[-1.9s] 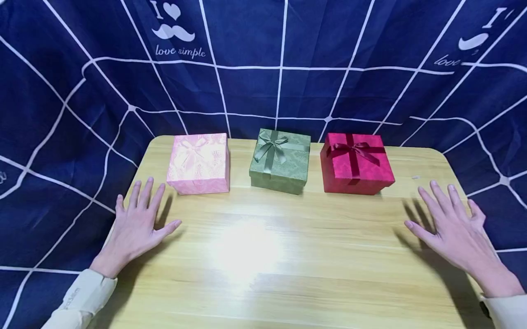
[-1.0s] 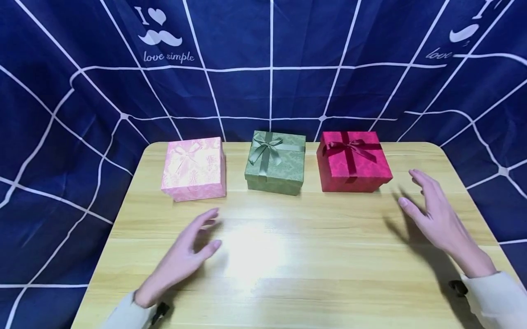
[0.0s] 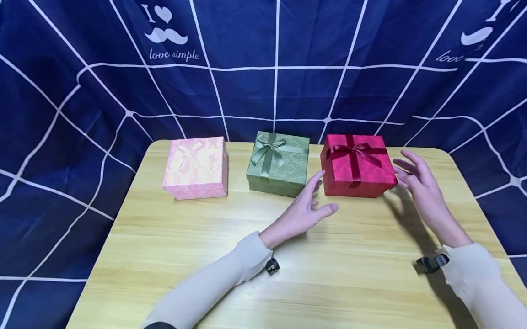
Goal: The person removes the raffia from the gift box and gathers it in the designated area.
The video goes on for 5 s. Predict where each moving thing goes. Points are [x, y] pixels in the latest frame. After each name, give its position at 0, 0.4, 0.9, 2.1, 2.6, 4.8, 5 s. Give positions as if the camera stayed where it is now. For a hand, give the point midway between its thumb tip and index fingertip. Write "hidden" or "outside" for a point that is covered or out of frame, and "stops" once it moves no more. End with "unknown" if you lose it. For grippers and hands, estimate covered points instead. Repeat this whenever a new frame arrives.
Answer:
red gift box lid: [361, 160] [361, 160] [362, 161] [363, 161] [366, 157] [376, 163] [379, 162]
left hand: [340, 186] [346, 167] [344, 152] [347, 148] [349, 144] [347, 162] [347, 160]
right hand: [411, 162] [404, 156] [397, 153] [397, 154] [404, 149] [418, 170] [417, 171]

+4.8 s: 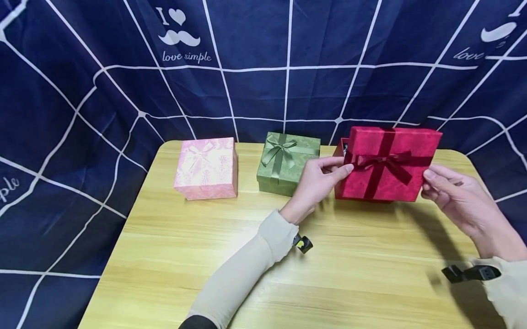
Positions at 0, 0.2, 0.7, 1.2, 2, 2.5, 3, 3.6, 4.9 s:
red gift box lid: [390, 164] [394, 163] [408, 164] [413, 188] [387, 202] [384, 214] [383, 223] [377, 226] [373, 229]
left hand: [360, 163] [360, 161] [362, 169] [363, 175] [363, 196] [362, 205] [361, 214] [357, 219] [355, 219]
right hand: [435, 171] [434, 172] [436, 176] [453, 183] [441, 204] [435, 220] [432, 225] [421, 227] [411, 229]

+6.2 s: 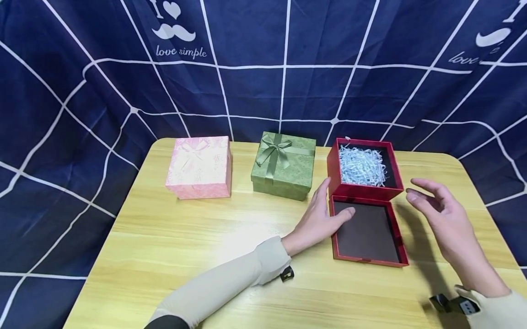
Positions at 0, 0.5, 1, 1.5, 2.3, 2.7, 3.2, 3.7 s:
light blue raffia bunch: [361, 165] [361, 165] [361, 165] [358, 165] [354, 164] [351, 164] [352, 164] [356, 163]
left hand: [351, 190] [359, 173] [363, 165] stops
right hand: [420, 190] [411, 170] [390, 152] [370, 154] [354, 161] [349, 164] [351, 166] [357, 165]

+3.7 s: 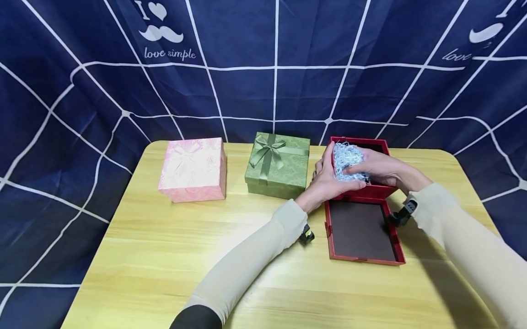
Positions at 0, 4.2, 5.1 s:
light blue raffia bunch: [350, 163] [415, 154] [418, 154]
right hand: [352, 164] [436, 145] [451, 145]

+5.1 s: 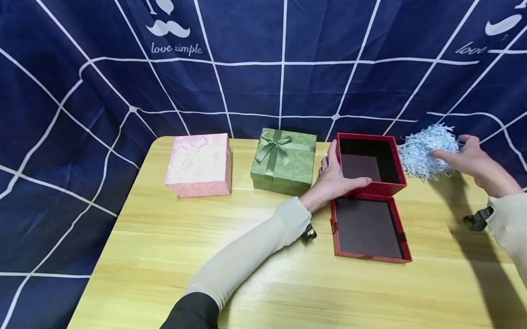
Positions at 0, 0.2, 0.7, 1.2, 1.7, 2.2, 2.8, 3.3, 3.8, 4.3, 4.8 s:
left hand: [362, 156] [362, 153] [367, 149] [363, 147] [345, 145] [316, 141] [282, 138] [272, 143] stops
right hand: [462, 142] [462, 141] [462, 144] [467, 151] [449, 152] [420, 156] [373, 154] [335, 155] [322, 154] [320, 152] [320, 149]

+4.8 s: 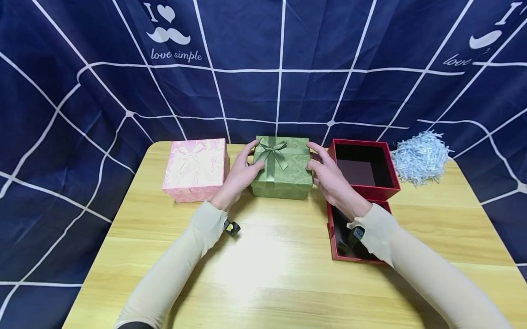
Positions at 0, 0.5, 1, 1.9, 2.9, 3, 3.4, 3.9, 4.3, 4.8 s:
green gift box lid: [282, 161] [282, 159] [283, 154] [287, 151] [285, 154] [284, 155] [287, 159] [290, 173] [286, 203] [285, 214]
left hand: [269, 151] [270, 149] [269, 145] [264, 137] [257, 153] [257, 155] [257, 159] [250, 169] [256, 191] [260, 216]
right hand: [316, 154] [317, 153] [318, 148] [320, 140] [328, 149] [328, 150] [330, 159] [330, 178] [336, 190] [326, 218]

